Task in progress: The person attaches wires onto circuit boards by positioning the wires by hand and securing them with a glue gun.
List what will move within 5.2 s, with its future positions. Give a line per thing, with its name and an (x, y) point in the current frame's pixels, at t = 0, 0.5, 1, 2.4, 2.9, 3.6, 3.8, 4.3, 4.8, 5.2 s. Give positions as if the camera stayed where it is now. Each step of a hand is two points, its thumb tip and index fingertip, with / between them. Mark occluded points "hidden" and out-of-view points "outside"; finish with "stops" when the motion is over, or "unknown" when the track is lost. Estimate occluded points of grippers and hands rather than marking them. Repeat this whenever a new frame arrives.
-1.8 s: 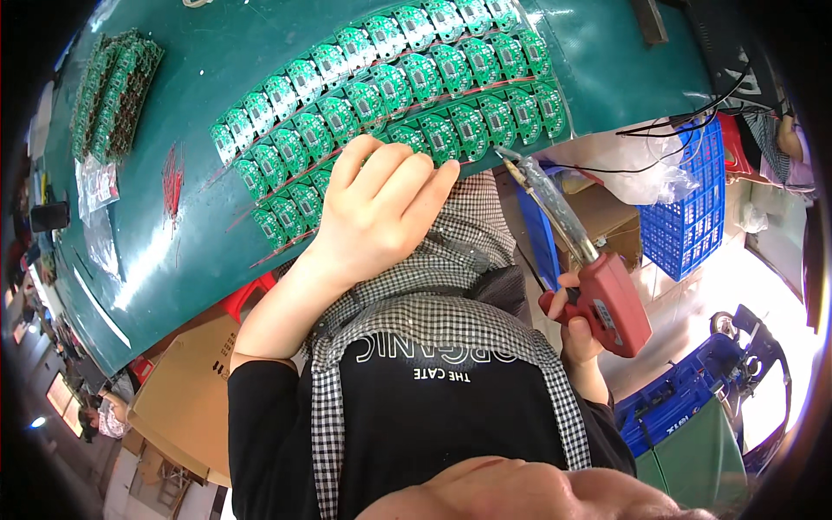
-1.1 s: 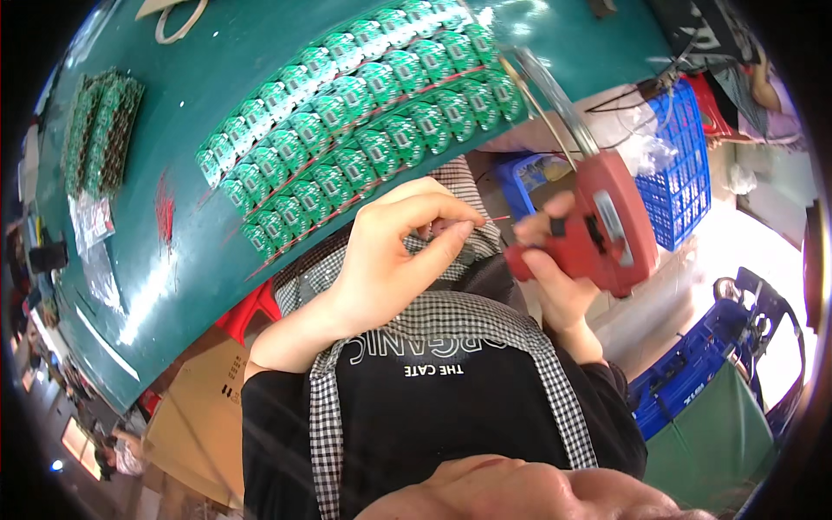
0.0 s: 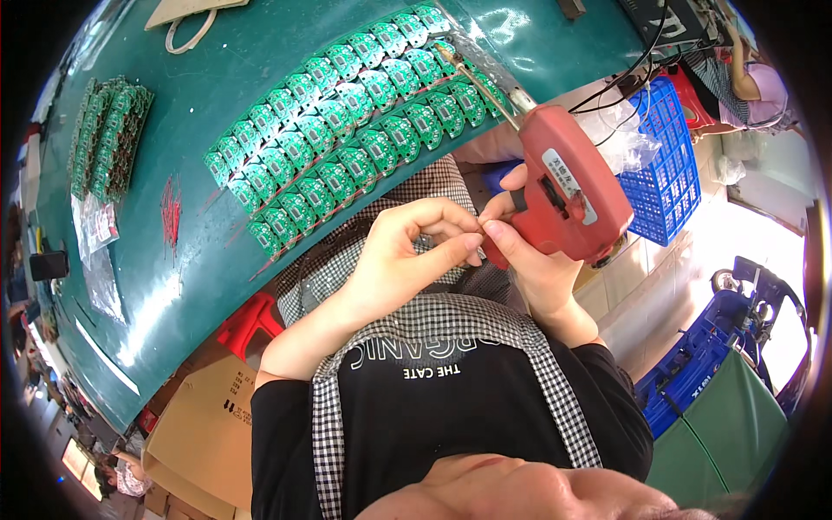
red glue gun with metal nozzle: (567, 179) (583, 186) (578, 244) (577, 257) (574, 256) (568, 260) (583, 250) outside (663, 105) (651, 122)
thin red wire: (481, 229) (456, 187) (433, 151) (433, 153) (432, 153) (431, 155) (436, 149) hidden hidden hidden
left hand: (475, 242)/(478, 238) (434, 217)/(438, 200) (416, 173)/(418, 159) (408, 182)/(424, 152) (410, 181)/(426, 152) (414, 182)/(426, 158) (415, 178)/(431, 153) (417, 196)/(425, 169) (179, 279)/(173, 281) (188, 263)/(186, 262)
right hand: (489, 227)/(517, 170) (511, 227)/(534, 172) (534, 278)/(544, 223) (535, 291)/(543, 232) (538, 290)/(545, 228) (533, 293)/(537, 240) (553, 283)/(548, 232) (571, 10)/outside (629, 111)/(643, 86) (595, 125)/(625, 90)

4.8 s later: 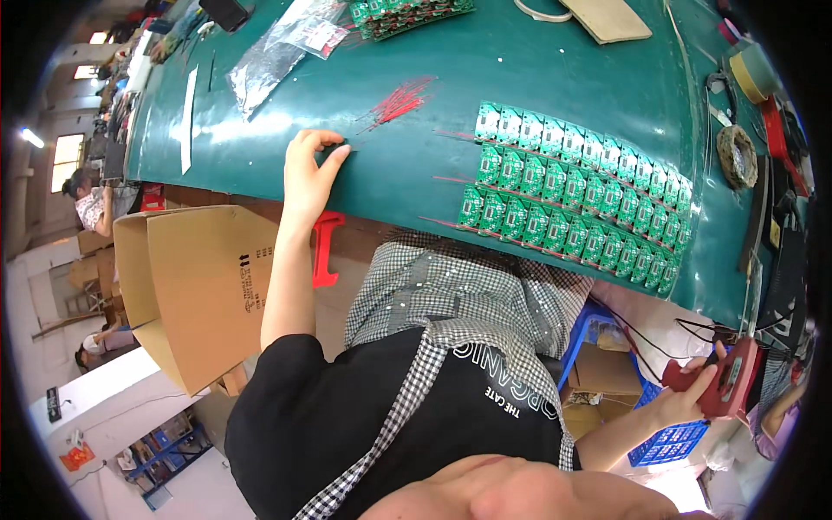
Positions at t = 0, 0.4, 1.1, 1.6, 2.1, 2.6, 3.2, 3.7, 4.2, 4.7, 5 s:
red glue gun with metal nozzle: (733, 374) (718, 378) (682, 329) (673, 330) (676, 334) (672, 333) (666, 334) (667, 337) (669, 351) (641, 406) (624, 413)
thin red wire: (354, 139) (374, 140) (622, 299) (612, 305) (612, 313) (607, 311) (601, 310) (601, 308) (612, 327) (621, 283) (621, 281)
left hand: (344, 147)/(337, 143) (368, 147)/(366, 144) (611, 295)/(612, 295) (600, 307)/(600, 302) (600, 315)/(599, 312) (599, 305)/(598, 304) (595, 307)/(593, 307) (595, 306)/(594, 304) (602, 320)/(604, 315) (611, 280)/(612, 276) (609, 278)/(612, 275)
right hand: (715, 360)/(734, 353) (691, 350)/(723, 345) (620, 314)/(666, 296) (614, 314)/(656, 297) (610, 318)/(666, 309) (607, 315)/(659, 304) (609, 318)/(648, 302) (600, 318)/(647, 305) (621, 333)/(658, 323) (606, 404)/(630, 379) (594, 418)/(613, 386)

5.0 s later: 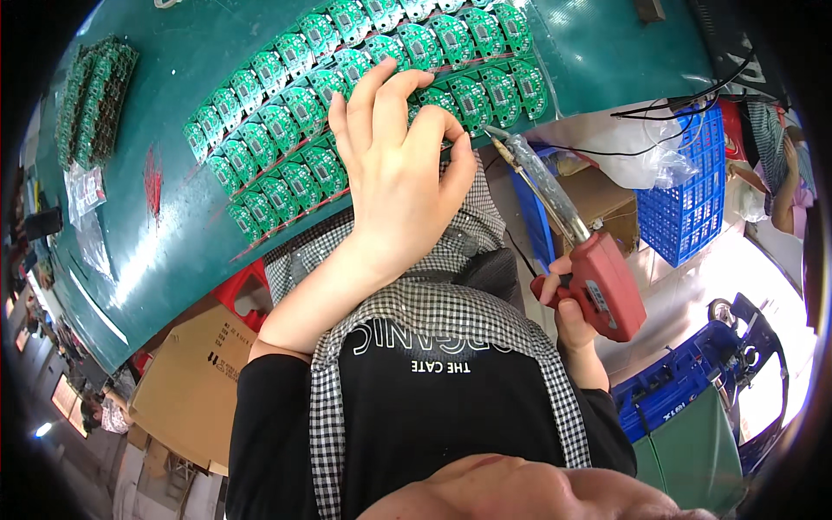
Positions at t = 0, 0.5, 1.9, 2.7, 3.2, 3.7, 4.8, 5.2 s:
left hand: (452, 140)/(449, 136) (453, 139)/(449, 136) (453, 139)/(449, 133) (450, 143)/(443, 138) (451, 139)/(446, 136) (452, 140)/(446, 133) (436, 173)/(467, 137) (438, 168)/(466, 135)

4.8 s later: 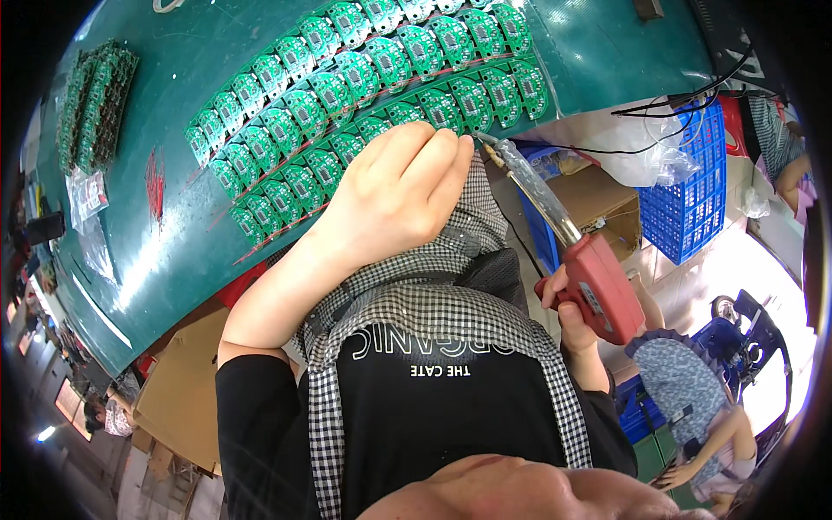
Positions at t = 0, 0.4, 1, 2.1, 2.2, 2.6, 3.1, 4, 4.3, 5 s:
red glue gun with metal nozzle: (598, 278) (607, 280) (622, 274) (710, 149) (710, 150) (710, 162) (706, 163) (617, 174) (630, 178) (624, 262)
thin red wire: hidden hidden hidden (174, 205) (175, 207) (175, 210) (176, 220) (488, 200) (468, 183) (479, 134)
left hand: (437, 174)/(467, 138) (439, 170)/(467, 137) (441, 169)/(469, 136) (177, 224)/(168, 224) (176, 225)/(168, 224) (173, 227)/(168, 229) (173, 235)/(167, 236) (466, 213)/(464, 204) (452, 193)/(449, 189) (457, 136)/(455, 132)
right hand: (548, 310)/(574, 238) (564, 310)/(575, 241) (587, 309)/(587, 242) (708, 170)/(692, 126) (707, 173)/(691, 129) (704, 185)/(690, 144) (699, 189)/(686, 146) (519, 211)/(575, 142) (554, 211)/(587, 154) (585, 289)/(592, 231)

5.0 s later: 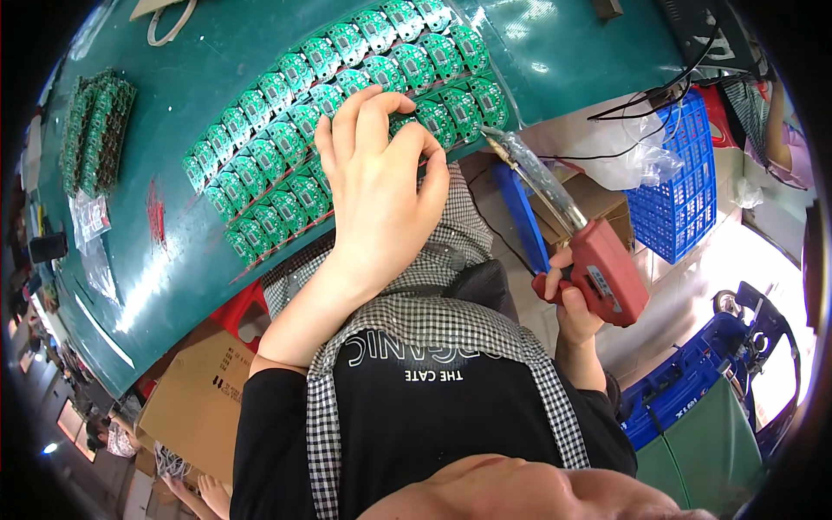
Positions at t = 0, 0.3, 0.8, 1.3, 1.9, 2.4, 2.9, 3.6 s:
red glue gun with metal nozzle: (603, 263) (592, 272) stops
right hand: (565, 293)/(570, 236) (543, 299)/(559, 243) (541, 297)/(564, 241) (543, 298)/(558, 244) (542, 298)/(567, 240) (543, 302)/(569, 236) (555, 306)/(577, 241) (548, 305)/(570, 243)

